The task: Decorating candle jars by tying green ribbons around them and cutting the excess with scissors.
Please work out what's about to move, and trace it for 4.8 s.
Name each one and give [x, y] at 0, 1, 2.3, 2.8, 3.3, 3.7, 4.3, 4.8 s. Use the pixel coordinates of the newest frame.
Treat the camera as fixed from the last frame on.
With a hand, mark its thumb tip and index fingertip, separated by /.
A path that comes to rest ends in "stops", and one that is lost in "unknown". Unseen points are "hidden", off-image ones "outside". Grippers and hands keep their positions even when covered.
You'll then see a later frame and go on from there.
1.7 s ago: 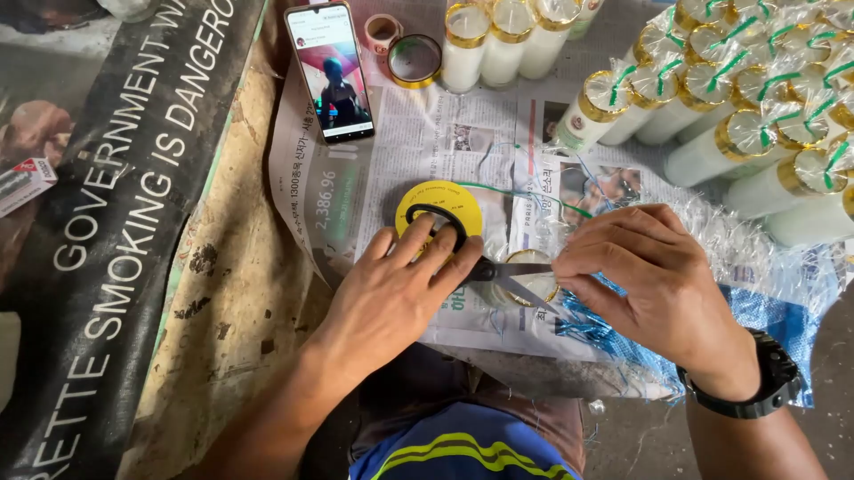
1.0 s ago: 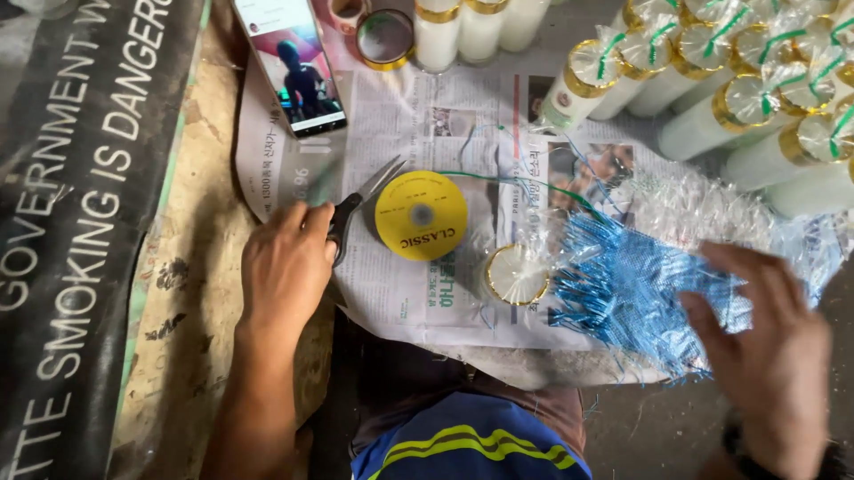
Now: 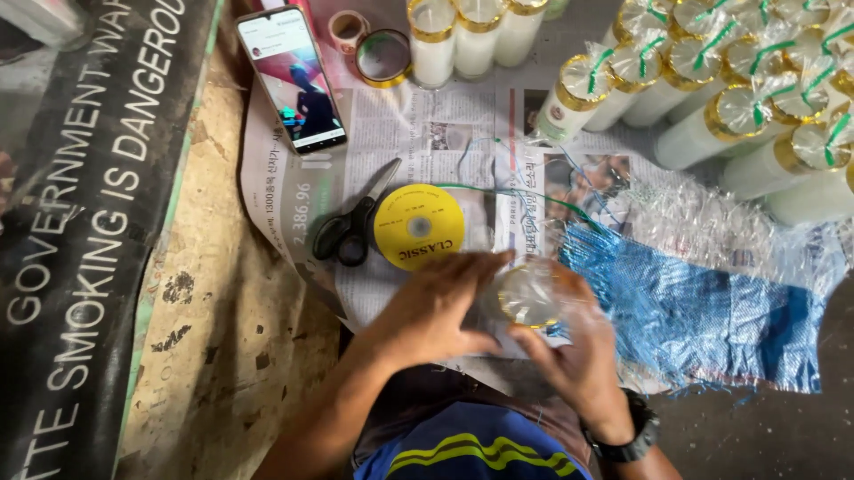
green ribbon: [523, 192] [491, 192] [501, 156] [526, 153] [516, 196] [537, 233] [502, 297] [511, 299]
wrapped white candle jar with gold rim: [528, 296] [504, 297] stops
left hand: [503, 355]/[505, 255] [469, 195]/[459, 183] [492, 164]/[495, 159] [520, 167]/[522, 139] [467, 191]/[466, 205] [505, 225]/[504, 226] [470, 282]/[466, 291] [511, 323]/[503, 315]
right hand: [511, 333]/[518, 296] [515, 201]/[518, 188] [532, 152]/[523, 144] [542, 153]/[537, 152] [566, 200]/[570, 198] [526, 243]/[518, 206] [539, 323]/[547, 324] [543, 315]/[547, 301]

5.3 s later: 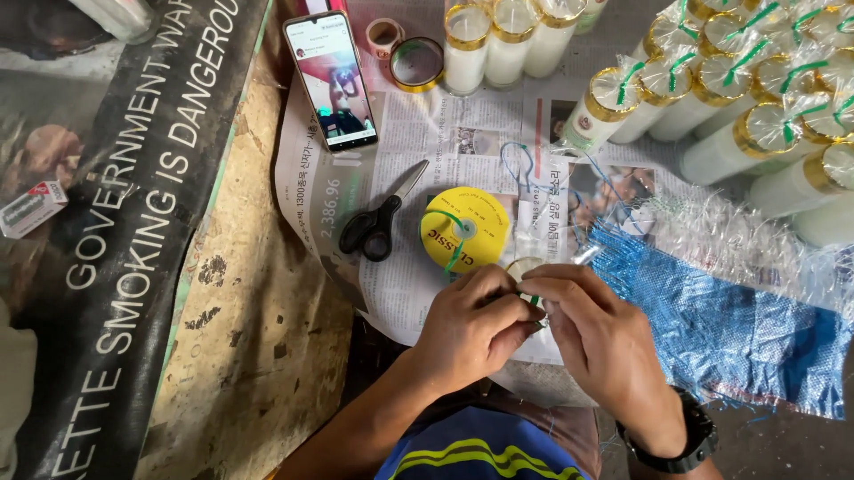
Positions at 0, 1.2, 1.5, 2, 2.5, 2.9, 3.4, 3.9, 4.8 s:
black-handled scissors: [386, 211] [386, 211] [386, 211] [386, 211] [386, 211] [386, 211] [386, 211] [386, 211] [393, 253]
green ribbon: [532, 301] [533, 286] [536, 293] [519, 303] [525, 297] [521, 305] [530, 297] [467, 287] [451, 310]
left hand: [539, 316]/[529, 316] [526, 283]/[523, 287] [524, 278]/[525, 283] [505, 318]/[498, 318] [518, 322]/[494, 322] [521, 323]/[496, 328] [536, 337]/[514, 340] [424, 266]/[415, 252] [390, 298]/[412, 243]
right hand: [551, 304]/[526, 282] [548, 273]/[543, 276] [544, 298]/[547, 289] [548, 278]/[548, 284] [553, 299]/[559, 317] [544, 274]/[547, 278] [539, 256]/[529, 243] [543, 267]/[526, 260] [552, 322]/[579, 254]

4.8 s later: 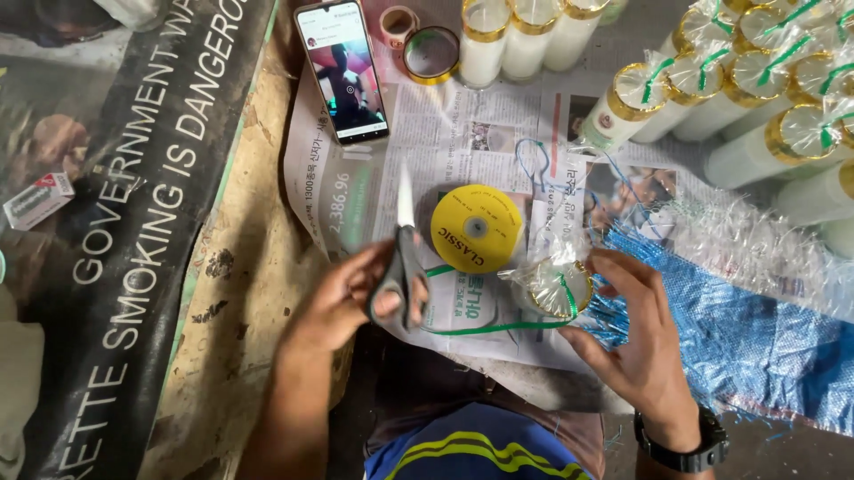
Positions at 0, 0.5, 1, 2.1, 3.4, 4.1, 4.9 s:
black-handled scissors: [403, 253] [484, 367] [514, 375] [487, 354] [413, 229] [398, 204] [420, 188]
wrapped white candle jar with gold rim: [551, 287] [548, 285] [550, 282] [554, 277] [554, 277] [691, 196] [696, 157]
left hand: [398, 302]/[423, 245] [461, 441]/[492, 396] [483, 451]/[512, 403] [482, 410]/[502, 333] [375, 276]/[402, 221] [424, 245]/[392, 204] [399, 220]/[404, 185]
right hand: [565, 332]/[596, 262] [551, 328]/[581, 277] [588, 299]/[579, 288] [547, 311]/[576, 225] [683, 427]/[643, 354] [683, 212]/[728, 150] [710, 207]/[779, 154]

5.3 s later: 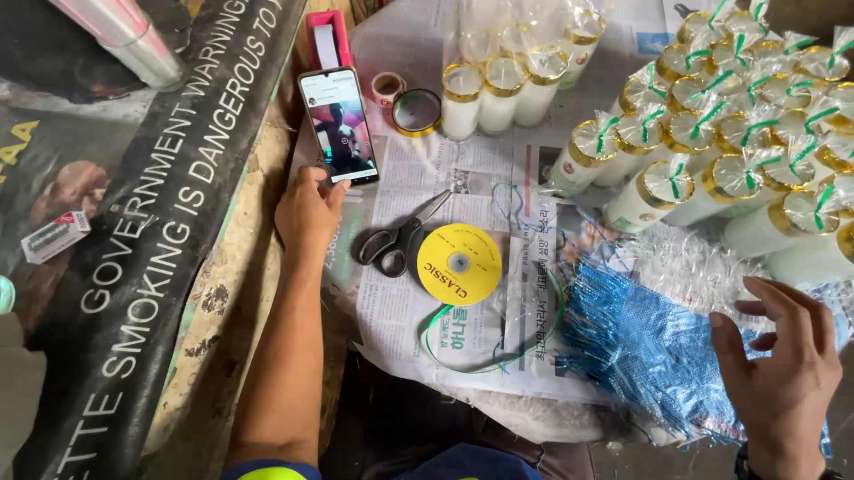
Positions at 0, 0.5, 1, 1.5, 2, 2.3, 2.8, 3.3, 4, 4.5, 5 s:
wrapped white candle jar with gold rim: [460, 101] [460, 101] [460, 101] [460, 101] [460, 101] [462, 101] [530, 148] [559, 306] [539, 324] [540, 324] [549, 322]
left hand: [345, 181]/[323, 179] [352, 209]/[344, 203] [485, 306]/[478, 291] [456, 255]/[457, 242] [429, 289]/[455, 305] [430, 356]/[451, 364] [327, 230]/[314, 223] [346, 162]/[313, 160] [503, 332]/[510, 275] [504, 320]/[517, 280] [546, 308]/[533, 312]
right hand: [715, 320]/[754, 282] [682, 331]/[690, 304] [537, 254]/[535, 246] [554, 220]/[559, 219] [488, 191]/[486, 172] [464, 128]/[469, 95] [532, 177]/[551, 160] [577, 339]/[591, 320] [561, 360]/[590, 281] [572, 370]/[568, 290] [548, 302]/[558, 309]

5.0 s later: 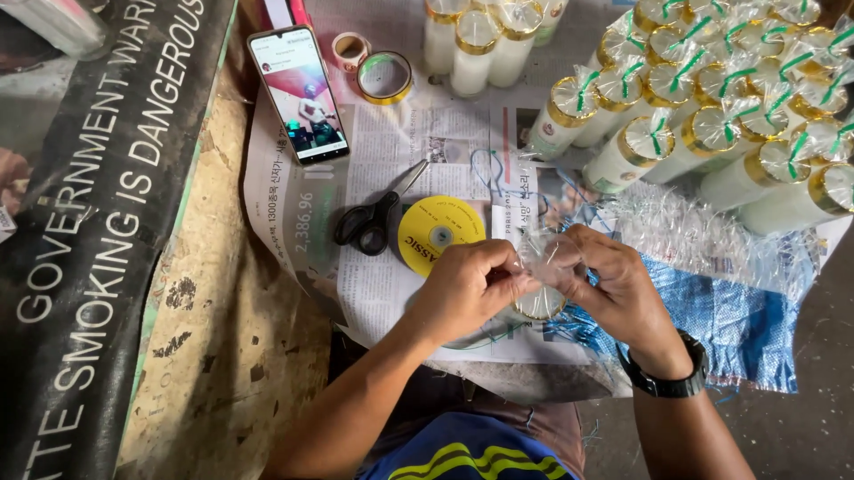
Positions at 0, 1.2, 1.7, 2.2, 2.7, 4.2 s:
wrapped white candle jar with gold rim: [536, 289] [534, 300] [532, 298] [532, 298] [522, 293] [512, 286]
left hand: [535, 276]/[521, 281] [518, 303]/[512, 286] [525, 284]/[516, 281] [526, 282]/[514, 284] [464, 238]/[479, 245] [534, 248]/[521, 253]
right hand: [538, 270]/[547, 277] [548, 307]/[549, 273] [538, 291]/[545, 301] [532, 291]/[536, 293] [556, 285]/[554, 299] [527, 278]/[527, 286]

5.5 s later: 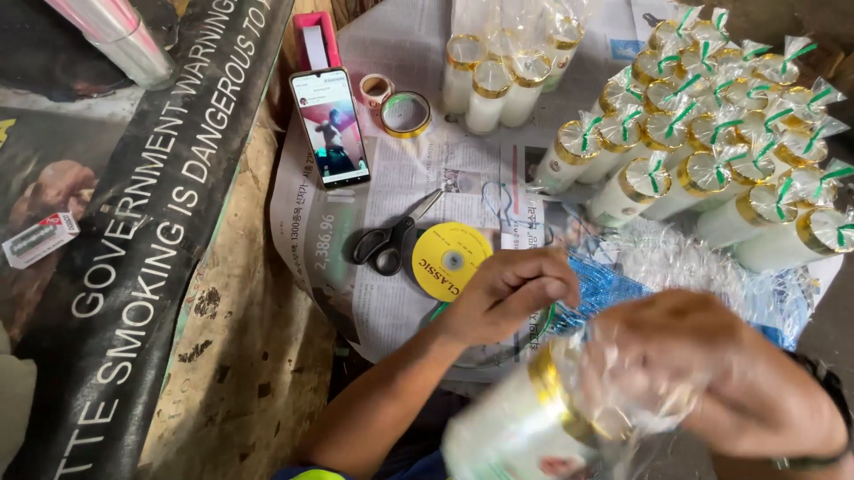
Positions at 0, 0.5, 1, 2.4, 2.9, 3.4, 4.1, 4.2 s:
wrapped white candle jar with gold rim: [534, 420] [544, 297] [555, 287] [526, 295] [524, 299] [527, 287] [531, 292] [531, 295]
left hand: [561, 287]/[574, 299] [503, 302]/[505, 315] [559, 294]/[569, 293] [558, 343]/[545, 349] [548, 347]/[534, 349] [512, 286]/[520, 274] [530, 279]/[531, 282] [537, 294]/[539, 300]
right hand: [632, 373]/[625, 396] [578, 277]/[579, 324] [571, 266]/[566, 300] [569, 261]/[580, 295] [562, 292]/[534, 286] [525, 268]/[518, 273] [541, 260]/[524, 277] [538, 256]/[522, 275]

